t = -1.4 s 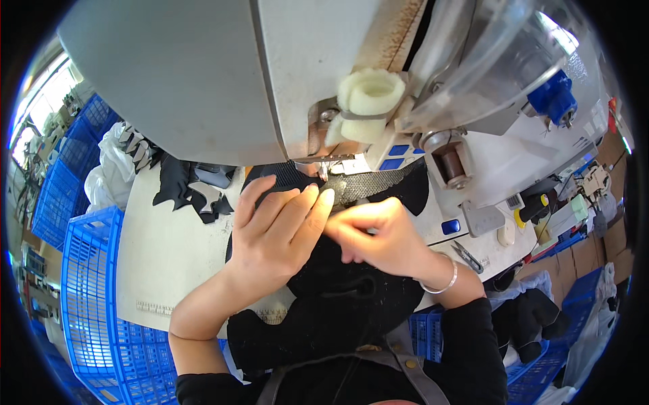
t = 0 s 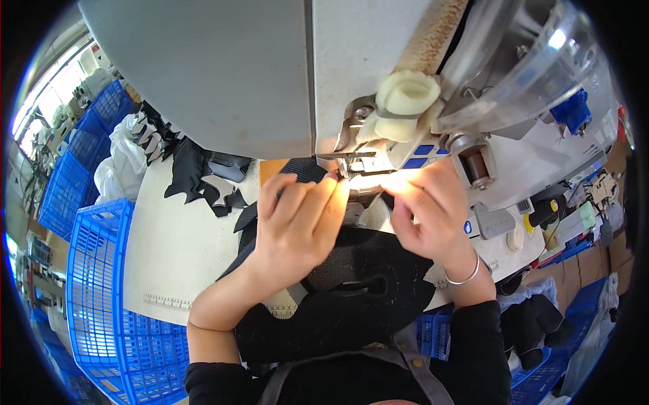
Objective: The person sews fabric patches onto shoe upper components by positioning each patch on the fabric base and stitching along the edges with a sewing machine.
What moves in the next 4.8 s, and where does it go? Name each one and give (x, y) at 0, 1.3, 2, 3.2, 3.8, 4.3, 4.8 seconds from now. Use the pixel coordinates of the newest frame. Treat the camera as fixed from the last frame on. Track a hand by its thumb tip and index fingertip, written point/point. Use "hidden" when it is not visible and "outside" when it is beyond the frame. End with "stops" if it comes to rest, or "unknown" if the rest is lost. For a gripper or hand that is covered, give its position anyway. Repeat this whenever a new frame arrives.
black mesh shoe upper: (357, 263) (335, 253) (333, 244) (348, 253) (347, 252) (328, 240) (331, 232)
black jagged fabric patch: (187, 172) (189, 219) (208, 230) (296, 204) (307, 203) (276, 185) (295, 216)
left hand: (326, 207)/(340, 185) (181, 207)/(166, 202) (198, 228)/(203, 219) (321, 162)/(319, 139) (287, 208)/(325, 195) (304, 215)/(318, 183) (318, 248)/(306, 174)
right hand: (400, 207)/(391, 190) (379, 278)/(381, 227) (371, 237)/(376, 223) (369, 192)/(373, 171) (369, 195)/(376, 193) (386, 224)/(388, 192) (403, 191)/(382, 176)

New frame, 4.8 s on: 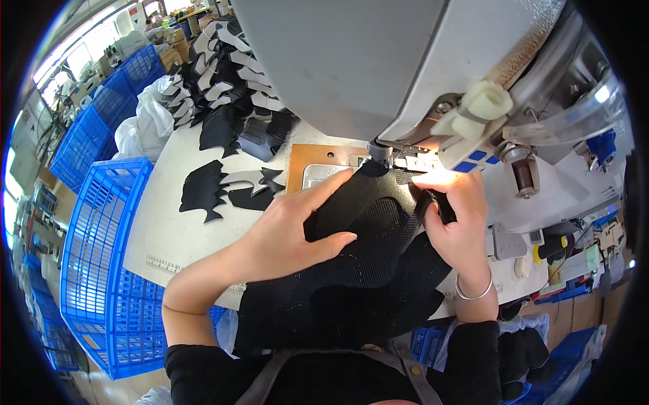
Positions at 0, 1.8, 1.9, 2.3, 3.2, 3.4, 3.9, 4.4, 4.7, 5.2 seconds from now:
black mesh shoe upper: (365, 223) (392, 188) (395, 183) (404, 187) (393, 201) (397, 197) (378, 200) (342, 215) (337, 200) (347, 197)
black jagged fabric patch: (250, 196) (250, 196) (250, 196) (250, 196) (250, 196) (250, 196) (250, 196) (255, 197) (257, 197) (248, 136)
left hand: (348, 237)/(350, 161) (363, 223)/(376, 186) (353, 213)/(374, 183) (344, 193)/(367, 176) (363, 197)/(394, 174) (357, 198)/(380, 179) (355, 187)/(363, 162) (314, 181)/(325, 157) (247, 192)/(249, 166) (246, 149)/(241, 135)
right hand: (437, 196)/(422, 178) (403, 206)/(403, 192) (398, 209)/(397, 195) (376, 214)/(383, 200) (403, 242)/(405, 241) (394, 242)/(396, 243) (404, 223)/(402, 209) (420, 215)/(407, 193) (420, 209)/(408, 185) (405, 277)/(402, 267)

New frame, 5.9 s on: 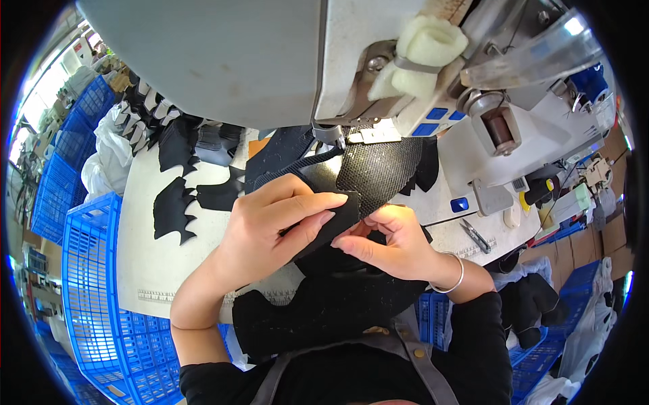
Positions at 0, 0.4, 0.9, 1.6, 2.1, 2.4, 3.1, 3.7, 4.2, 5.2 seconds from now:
black mesh shoe upper: (340, 182) (340, 183) (334, 186) (311, 202) (323, 206) (305, 201) (322, 155) (345, 162) (291, 168) hidden
black jagged fabric patch: (330, 218) (329, 221) (326, 224) (325, 220) (354, 202) (340, 191) (347, 157) (330, 154) (320, 151) hidden
left hand: (317, 217)/(336, 197) (322, 216)/(343, 196) (339, 199)/(312, 155) (336, 162)/(334, 174) (343, 168)/(339, 167) (336, 156)/(328, 149) (317, 195)/(338, 170) (303, 161)/(322, 157) (320, 196)/(335, 173) (283, 136)/(277, 127)
right hand: (340, 245)/(339, 241) (340, 236)/(336, 242) (359, 216)/(359, 244) (359, 206)/(346, 231) (375, 172)/(375, 201) (367, 167)/(368, 195) (390, 179)/(381, 168) (384, 189)/(370, 174) (388, 169)/(380, 160) (412, 160)/(406, 139)

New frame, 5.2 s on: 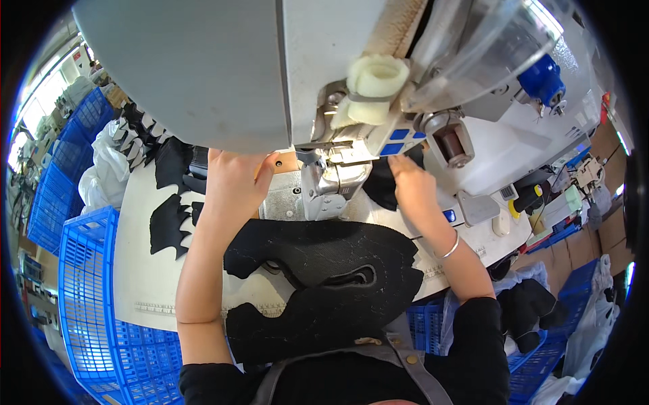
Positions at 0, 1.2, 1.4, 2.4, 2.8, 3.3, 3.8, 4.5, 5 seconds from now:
black mesh shoe upper: (340, 253) (345, 255) (346, 259) (339, 245) (342, 249) (334, 248) (321, 211) (329, 228) (314, 219)
black jagged fabric patch: (169, 225) (277, 257) (300, 259) (284, 198) (298, 200) (291, 193) (302, 211) (305, 197) (285, 191)
left hand: (273, 156)/(267, 147) (276, 249)/(275, 243) (322, 250)/(311, 242) (302, 164)/(297, 148) (297, 205)/(302, 173) (276, 193)/(299, 178) (298, 204)/(306, 177) (300, 252)/(279, 185) (279, 236)/(261, 177)
right hand: (399, 175)/(393, 155) (372, 263)/(366, 214) (377, 241)/(376, 218) (356, 181)/(360, 158) (362, 166)/(367, 190) (354, 181)/(363, 152) (352, 206)/(338, 183) (380, 180)/(363, 171) (375, 175)/(356, 167)

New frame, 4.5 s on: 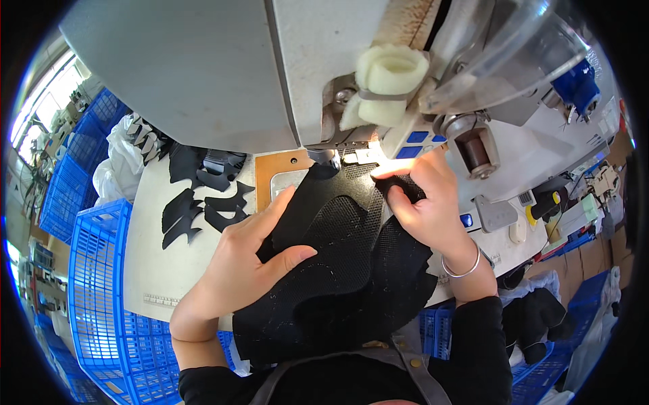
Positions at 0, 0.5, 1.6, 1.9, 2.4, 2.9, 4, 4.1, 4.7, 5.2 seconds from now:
black mesh shoe upper: (340, 233) (325, 223) (365, 183) (362, 193) (356, 194) (346, 200) (297, 225) (301, 222) (308, 218) (337, 208)
black jagged fabric patch: (314, 202) (294, 195) hidden hidden hidden hidden hidden hidden hidden hidden
black jagged fabric patch: (225, 206) (225, 206) (225, 206) (225, 206) (225, 206) (225, 206) (225, 206) (225, 206) (211, 209) (312, 249)
left hand: (309, 255)/(290, 185) (289, 238)/(272, 177) (299, 195)/(319, 177) (312, 190)/(319, 175) (322, 200)/(349, 172) (315, 199)/(331, 182) (219, 209)/(227, 155) (220, 243)/(229, 188) (225, 212)/(218, 209) (317, 239)/(331, 228)
right hand: (396, 184)/(378, 174) (391, 177)/(371, 169) (330, 222)/(341, 208) (323, 215)/(332, 198) (366, 239)/(364, 231) (348, 226)/(357, 229) (385, 215)/(366, 188) (376, 203)/(369, 187) (372, 279)/(357, 271) (332, 271)/(326, 258)

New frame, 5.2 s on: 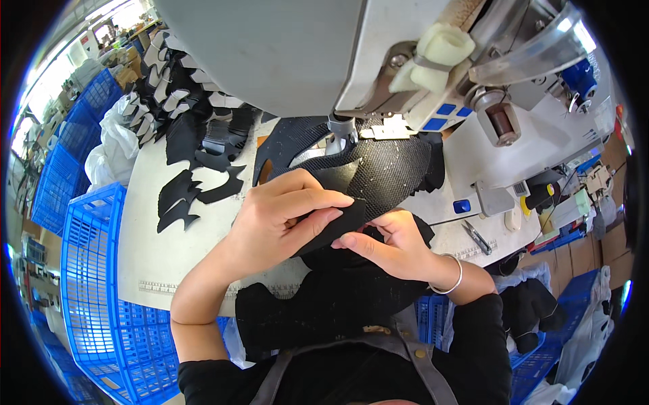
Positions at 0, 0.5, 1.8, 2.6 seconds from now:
black mesh shoe upper: (350, 182) (355, 183) (332, 195) (325, 165)
black jagged fabric patch: (335, 218) (340, 218) (364, 209) (355, 172)
left hand: (330, 213)/(346, 201) (332, 216)/(343, 192) (354, 166)/(353, 154) (323, 191)/(320, 175)
right hand: (343, 246)/(335, 235) (351, 223)/(344, 246) (385, 179)/(384, 208) (368, 169)/(367, 192)

